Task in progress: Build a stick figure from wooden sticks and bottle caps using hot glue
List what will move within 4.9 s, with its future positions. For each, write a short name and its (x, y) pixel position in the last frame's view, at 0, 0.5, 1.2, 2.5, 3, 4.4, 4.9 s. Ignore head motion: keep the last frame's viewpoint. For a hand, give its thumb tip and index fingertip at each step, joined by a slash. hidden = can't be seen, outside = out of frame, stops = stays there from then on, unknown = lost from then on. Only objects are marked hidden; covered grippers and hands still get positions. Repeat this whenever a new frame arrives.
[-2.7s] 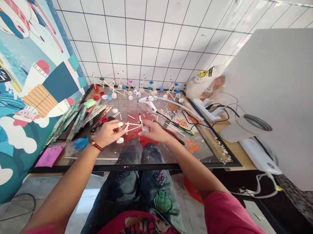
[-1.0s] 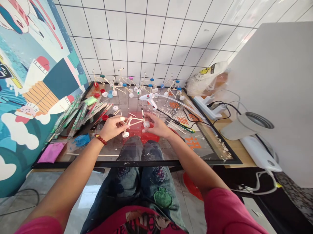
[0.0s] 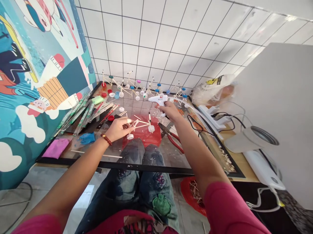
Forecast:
white hot glue gun: (158, 99) (153, 108) (152, 109) (151, 109) (150, 107) (149, 110) (150, 111)
right hand: (157, 107)/(156, 105) (154, 114)/(153, 111) (154, 116)/(153, 113) (154, 116)/(156, 115) (153, 114)/(152, 110) (153, 117)/(152, 113) (153, 117)/(154, 114)

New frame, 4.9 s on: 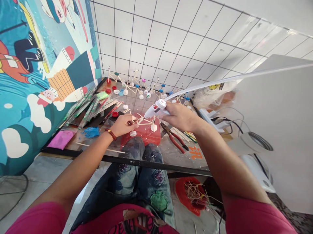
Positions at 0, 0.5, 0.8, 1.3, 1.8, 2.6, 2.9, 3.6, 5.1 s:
white hot glue gun: (156, 109) (157, 107) (156, 107) (156, 108) (156, 107) (156, 108) (157, 106) (156, 108) (172, 101)
right hand: (159, 116)/(159, 113) (161, 114)/(160, 112) (160, 115)/(157, 111) (160, 115)/(157, 111) (158, 111)/(159, 115) (158, 111)/(159, 115) (158, 109)/(160, 112) (158, 111)/(157, 112) (168, 107)/(168, 104)

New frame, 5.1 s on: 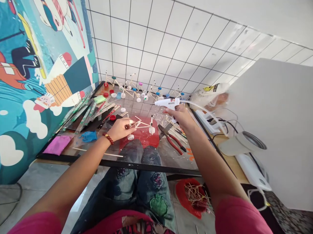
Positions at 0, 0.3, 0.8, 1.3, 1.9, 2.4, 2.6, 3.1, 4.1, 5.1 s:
white hot glue gun: (168, 103) (155, 104) (146, 105) stops
right hand: (164, 109)/(164, 106) (152, 109)/(153, 107) (146, 112)/(147, 106) (148, 132)/(150, 118) (147, 125)/(146, 126) stops

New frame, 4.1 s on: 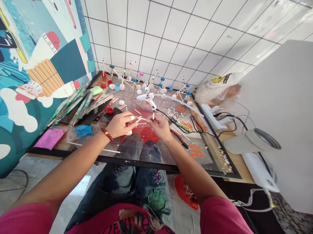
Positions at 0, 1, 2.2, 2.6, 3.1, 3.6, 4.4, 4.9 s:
right hand: (147, 120)/(147, 122) (147, 120)/(147, 122) (147, 120)/(146, 122) (147, 119)/(147, 121) (146, 119)/(146, 121) (147, 119)/(146, 120) (146, 118)/(147, 118) (147, 120)/(148, 116)

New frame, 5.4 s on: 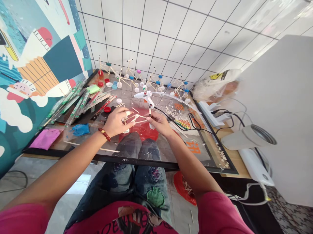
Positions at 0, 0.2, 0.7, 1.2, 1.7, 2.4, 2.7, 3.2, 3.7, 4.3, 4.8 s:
left hand: (134, 123)/(134, 115) (132, 130)/(133, 112) (129, 131)/(131, 116) (129, 131)/(132, 116) (135, 126)/(134, 115) (134, 123)/(133, 115) (133, 123)/(131, 120) (133, 122)/(131, 122) (133, 122)/(132, 122) (134, 122)/(132, 122) (135, 120)/(134, 115)
right hand: (146, 118)/(145, 120) (146, 118)/(145, 120) (145, 130)/(144, 113) (146, 128)/(145, 116) (146, 128)/(145, 116) (145, 128)/(145, 116) (146, 127)/(145, 116) (145, 128)/(145, 116) (145, 128)/(145, 117) (146, 127)/(146, 117) (146, 125)/(146, 116)

